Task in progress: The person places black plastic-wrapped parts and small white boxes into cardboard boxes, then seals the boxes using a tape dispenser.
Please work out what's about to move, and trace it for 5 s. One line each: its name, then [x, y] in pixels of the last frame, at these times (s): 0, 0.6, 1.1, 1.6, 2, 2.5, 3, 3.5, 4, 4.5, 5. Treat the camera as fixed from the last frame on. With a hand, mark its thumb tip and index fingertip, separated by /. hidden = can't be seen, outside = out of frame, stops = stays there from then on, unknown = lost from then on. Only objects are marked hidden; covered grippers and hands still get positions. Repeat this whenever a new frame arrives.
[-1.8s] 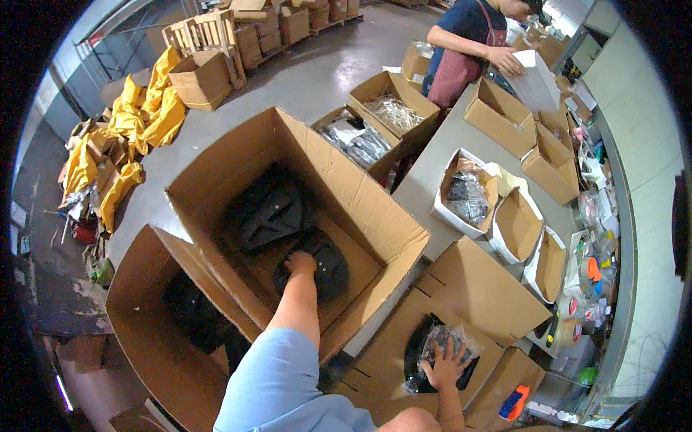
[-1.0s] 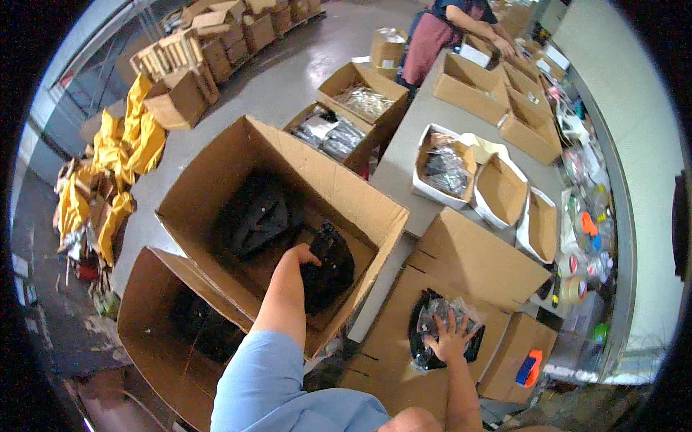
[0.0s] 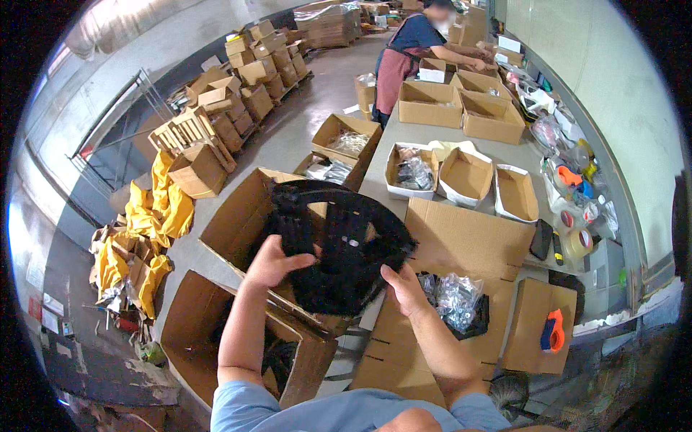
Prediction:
black fan-shaped bracket: [346, 254] [499, 292] [510, 288] [519, 311] [471, 308] [470, 319] [470, 319] [470, 319] hidden hidden hidden
black fan-shaped bracket: [324, 240] [317, 222] [317, 252] [318, 274] stops
fold-up brown cardboard box: [443, 297] [443, 297] [443, 297] [443, 297] [443, 297] [446, 309] [444, 318] [446, 323] [446, 318] stops
left hand: [313, 256]/[313, 248] [295, 195]/[301, 201] [377, 250]/[372, 228] [443, 344]/[449, 333] [424, 304]/[414, 287] [385, 405]/[407, 393] [432, 332]/[432, 324] [405, 357]/[409, 354] [430, 341]/[436, 317] stops
right hand: [383, 267]/[382, 250] [512, 324]/[512, 319] [515, 332]/[519, 330] [496, 342]/[513, 330] [472, 317]/[484, 309] [479, 246]/[493, 224] [467, 304]/[482, 280] [462, 331]/[473, 310] [448, 338]/[460, 319] [450, 334]/[463, 315] [499, 333]/[512, 326]

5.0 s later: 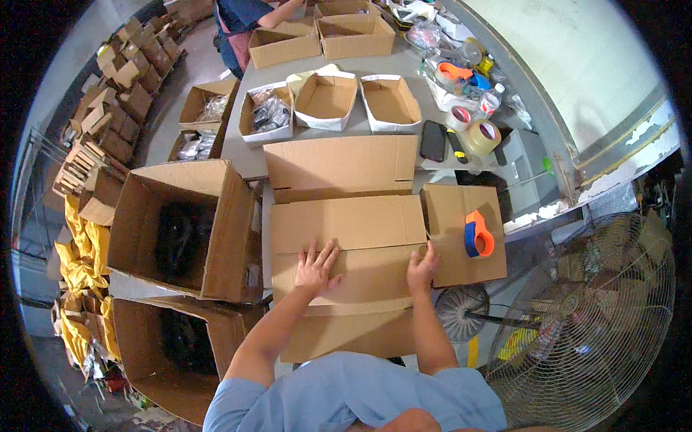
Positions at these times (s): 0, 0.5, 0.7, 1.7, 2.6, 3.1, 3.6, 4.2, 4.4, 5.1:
fold-up brown cardboard box: [348, 249] [348, 248] [349, 249] [345, 248] [345, 248] [328, 268] [326, 263] [336, 267] [341, 265] [332, 269]
orange and blue tape dispenser: [478, 235] [478, 235] [478, 235] [345, 231] [387, 253] [367, 291] [367, 291] [367, 291] [366, 288] [281, 261]
right hand: [415, 252]/[428, 241] [422, 249]/[426, 239] [424, 250]/[427, 239] [347, 228]/[352, 219] [345, 268]/[361, 242] [342, 206]/[355, 204] [292, 223]/[293, 219] [335, 263]/[337, 244] [361, 298]/[370, 283] [306, 268]/[290, 250]

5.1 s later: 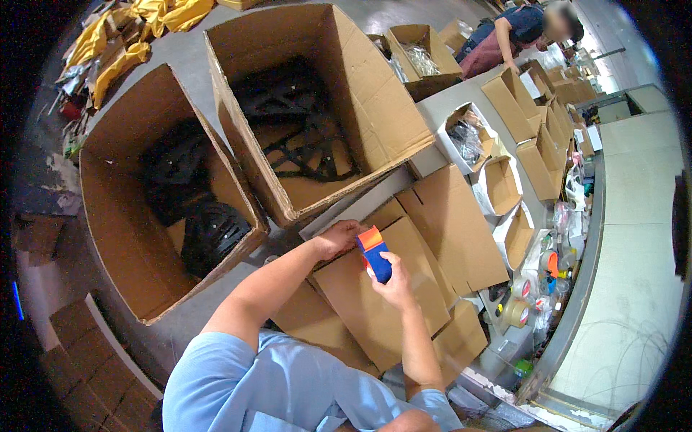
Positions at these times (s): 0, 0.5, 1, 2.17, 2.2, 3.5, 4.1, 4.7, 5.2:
fold-up brown cardboard box: [381, 289] [381, 289] [387, 290] [388, 295] [389, 297] [365, 282] [363, 278] [351, 267] [443, 334]
orange and blue tape dispenser: [374, 255] [386, 279] [401, 307] [385, 307] [385, 307] [405, 335] [394, 322] [392, 297] [421, 389]
left hand: [362, 227]/[366, 236] [353, 233]/[346, 234] [361, 246]/[349, 247] [432, 300]/[437, 299] [433, 302]/[435, 302] [392, 308]/[389, 302] [374, 327]/[378, 313] [305, 217]/[303, 217] [473, 309]/[466, 302]
right hand: [374, 274]/[385, 253] [389, 297]/[390, 272] [399, 325]/[398, 301] [374, 333]/[380, 344] [373, 333]/[378, 342] [420, 345]/[416, 346] [401, 323]/[404, 329] [387, 315]/[388, 306] [413, 393]/[417, 384]

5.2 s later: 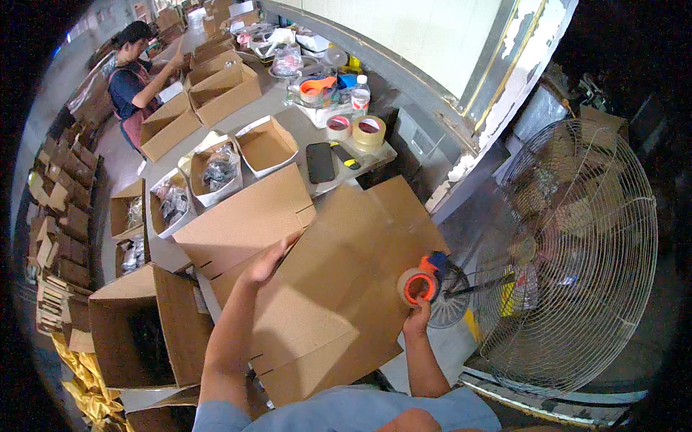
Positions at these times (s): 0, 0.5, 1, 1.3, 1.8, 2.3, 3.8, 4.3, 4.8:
fold-up brown cardboard box: [341, 259] [388, 235] [394, 223] stops
orange and blue tape dispenser: [422, 281] [435, 260] [398, 220] [388, 225] stops
black fan-shaped bracket: hidden hidden hidden hidden [269, 404] [280, 399] [290, 296] [287, 290] [281, 285]
small white cardboard tray: [216, 171] [216, 171] [216, 171] [216, 171] [216, 171] [216, 171] [224, 165] [213, 156] [266, 248]
bunch of clear-bagged hardware: [220, 170] [220, 170] [220, 170] [220, 170] [220, 170] [220, 170] [226, 162] [215, 151] [273, 261]
left hand: [287, 244]/[301, 233] [357, 234]/[347, 233] [325, 268]/[312, 257] [157, 367]/[148, 366] [250, 418]/[251, 422] [263, 416]/[263, 419] [311, 311]/[312, 310] [265, 313]/[248, 311] [276, 302]/[238, 300]
right hand: [419, 297]/[414, 285] [427, 271]/[422, 265] [396, 241]/[405, 226] [371, 247]/[381, 232] [318, 308]/[303, 312] [332, 311]/[322, 297] [233, 171]/[235, 170] [233, 171]/[237, 172] [315, 237]/[303, 214]

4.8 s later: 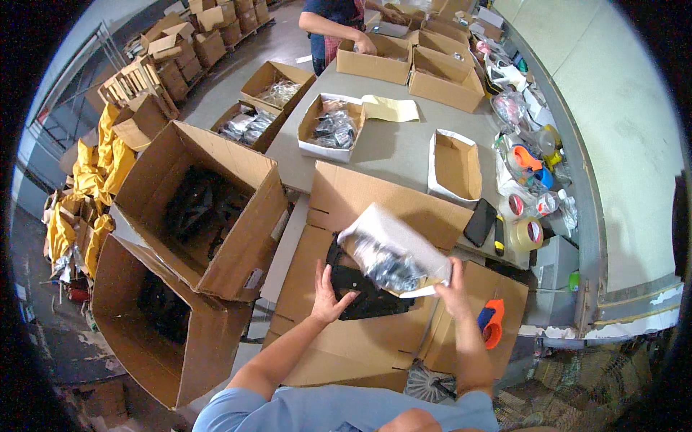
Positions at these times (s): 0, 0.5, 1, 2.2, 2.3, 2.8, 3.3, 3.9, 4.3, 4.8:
black fan-shaped bracket: [225, 225] [225, 225] [225, 225] [247, 242] [249, 241] [257, 251] [205, 204] [195, 189] [246, 190] [368, 286]
small white cardboard tray: [394, 252] [418, 234] [403, 148] [397, 149] stops
bunch of clear-bagged hardware: [387, 266] [379, 284] [367, 282] stops
left hand: [354, 295]/[326, 265] [369, 312]/[373, 288] [317, 283]/[320, 253] [237, 243]/[230, 237] [237, 245]/[229, 234] [250, 246]/[245, 240] [191, 209]/[187, 198] [189, 191]/[188, 190] [219, 226]/[229, 207] [363, 315]/[375, 306]
right hand: [437, 284]/[447, 258] [446, 280]/[471, 260] [432, 172]/[437, 173] [386, 339]/[393, 334] [383, 342]/[392, 337] [383, 342]/[390, 341] [371, 342]/[377, 340] [376, 337]/[380, 332] [376, 336]/[379, 331] [406, 328]/[411, 321]

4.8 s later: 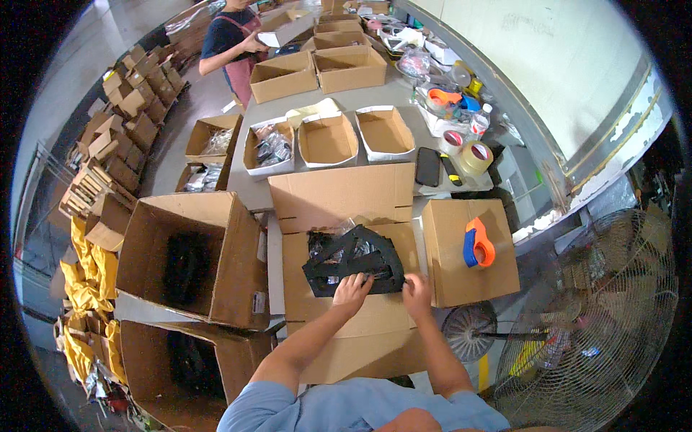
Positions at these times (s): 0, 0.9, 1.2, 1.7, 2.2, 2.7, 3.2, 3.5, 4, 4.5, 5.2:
black fan-shaped bracket: [354, 261] [334, 252] hidden hidden hidden hidden hidden hidden hidden hidden hidden
orange and blue tape dispenser: [478, 244] [478, 244] [478, 244] [478, 244] [481, 243] [349, 230] [365, 265] [363, 275] [343, 282] [342, 281] [338, 280]
left hand: [365, 291]/[370, 278] [337, 282]/[332, 279] [342, 294]/[342, 277] [344, 285]/[344, 268] [346, 284]/[348, 268] [350, 283]/[351, 268] [350, 281]/[350, 266] [348, 280]/[343, 265] [340, 271]/[346, 272] [346, 279]/[349, 279] [344, 277]/[344, 278]
right hand: [407, 284]/[408, 276] [358, 259]/[363, 227] [358, 292]/[366, 265] [360, 282]/[365, 262] [471, 256]/[484, 240] [354, 234]/[358, 225] [394, 248]/[382, 252] [389, 260]/[378, 260] [365, 276]/[363, 260] [364, 273]/[362, 258] [360, 277]/[355, 260]

